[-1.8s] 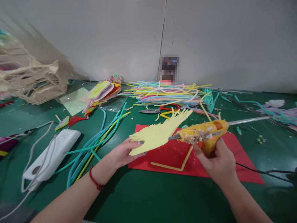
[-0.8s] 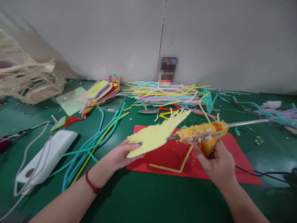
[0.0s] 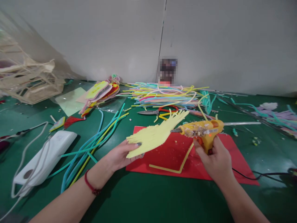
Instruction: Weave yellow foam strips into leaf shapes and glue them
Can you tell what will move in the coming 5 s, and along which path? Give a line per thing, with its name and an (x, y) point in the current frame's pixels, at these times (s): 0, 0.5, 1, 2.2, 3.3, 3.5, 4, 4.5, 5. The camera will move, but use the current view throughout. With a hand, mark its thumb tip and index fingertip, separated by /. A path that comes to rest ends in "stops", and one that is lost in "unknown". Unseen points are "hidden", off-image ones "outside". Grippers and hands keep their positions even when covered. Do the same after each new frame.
yellow hot glue gun: (206, 131) (207, 130) (209, 129) (208, 129) (210, 126) (210, 125) (212, 124) stops
right hand: (193, 142)/(200, 141) (195, 140)/(202, 143) (196, 138)/(202, 140) (196, 139)/(203, 142) (199, 136)/(205, 139) (199, 136)/(207, 141) (201, 136)/(208, 138) (202, 135)/(209, 138) (205, 134)/(212, 138)

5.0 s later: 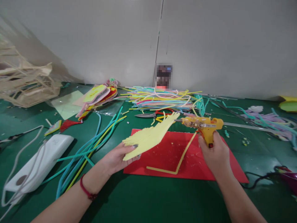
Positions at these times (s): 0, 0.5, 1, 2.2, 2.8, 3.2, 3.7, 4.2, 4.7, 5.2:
yellow woven leaf: (150, 136) (158, 149) (165, 140) (169, 148) (166, 149) (167, 151) (167, 150) (167, 150) (167, 150) (171, 149)
yellow hot glue gun: (207, 126) (221, 124) hidden (237, 142) stops
V-shaped yellow strip: (176, 173) (176, 173) (176, 173) (174, 181) (167, 178) (167, 176) (168, 175) (169, 175) (170, 175) (172, 173)
left hand: (136, 147)/(138, 141) (141, 162)/(149, 148) (148, 152)/(154, 140) (156, 153)/(157, 146) (143, 147)/(141, 141) (145, 156)/(145, 157) (146, 164)/(146, 163) (146, 162)/(146, 163) (145, 163)/(146, 162) (166, 176)/(167, 169)
right hand: (199, 136)/(205, 139) (207, 130)/(219, 136) unknown

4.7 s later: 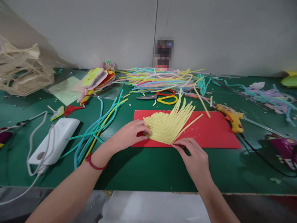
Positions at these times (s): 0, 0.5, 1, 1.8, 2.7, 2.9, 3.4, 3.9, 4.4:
V-shaped yellow strip: (172, 144) (176, 144) (178, 140) hidden hidden hidden hidden hidden hidden
left hand: (149, 137)/(149, 137) (168, 146)/(168, 140) (175, 146)/(173, 138) (174, 142)/(175, 137) stops
right hand: (176, 144)/(176, 146) (182, 141)/(180, 142) (193, 120)/(188, 121) (193, 120)/(188, 123) (193, 118)/(187, 120) (191, 118)/(188, 120) (191, 118)/(187, 120) (188, 124)/(184, 123) (190, 120)/(186, 122)

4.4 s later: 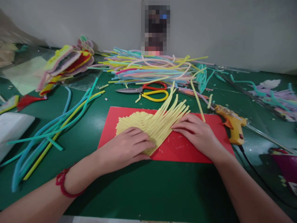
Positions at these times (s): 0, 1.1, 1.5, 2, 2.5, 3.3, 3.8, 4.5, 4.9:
yellow woven leaf: (154, 128) (154, 127) (154, 127) (153, 128) (153, 127) (154, 127) (154, 127) (150, 130) (146, 130)
left hand: (151, 156)/(154, 148) (147, 155)/(152, 149) (144, 153)/(149, 147) (144, 154)/(149, 147) (143, 153)/(148, 147) (143, 154)/(148, 147) (143, 153)/(149, 147) (124, 149)/(128, 141) (117, 149)/(118, 141)
right hand: (178, 128)/(173, 129) (170, 134)/(165, 136) (167, 138)/(162, 139) (164, 143)/(158, 145) (172, 134)/(168, 135) (178, 128)/(173, 128) (160, 147)/(157, 148) (164, 144)/(160, 144) (138, 160)/(138, 160)

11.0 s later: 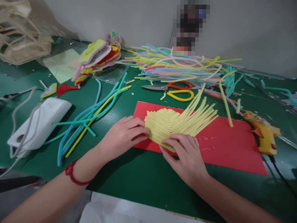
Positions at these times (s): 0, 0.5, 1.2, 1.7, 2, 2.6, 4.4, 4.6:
yellow woven leaf: (175, 124) (176, 124) (175, 124) (175, 124) (176, 124) (179, 129) (184, 109) (181, 109)
left hand: (148, 136)/(148, 134) (147, 136)/(149, 135) (148, 136)/(149, 135) (149, 137)/(151, 136) (145, 127)/(146, 127) (158, 118)/(158, 116) (181, 106)/(177, 99) (170, 104)/(169, 99)
right hand: (164, 145)/(164, 144) (164, 145)/(164, 143) (164, 145)/(163, 143) (163, 145)/(164, 143) (169, 141)/(170, 141) (223, 117)/(215, 127) unknown

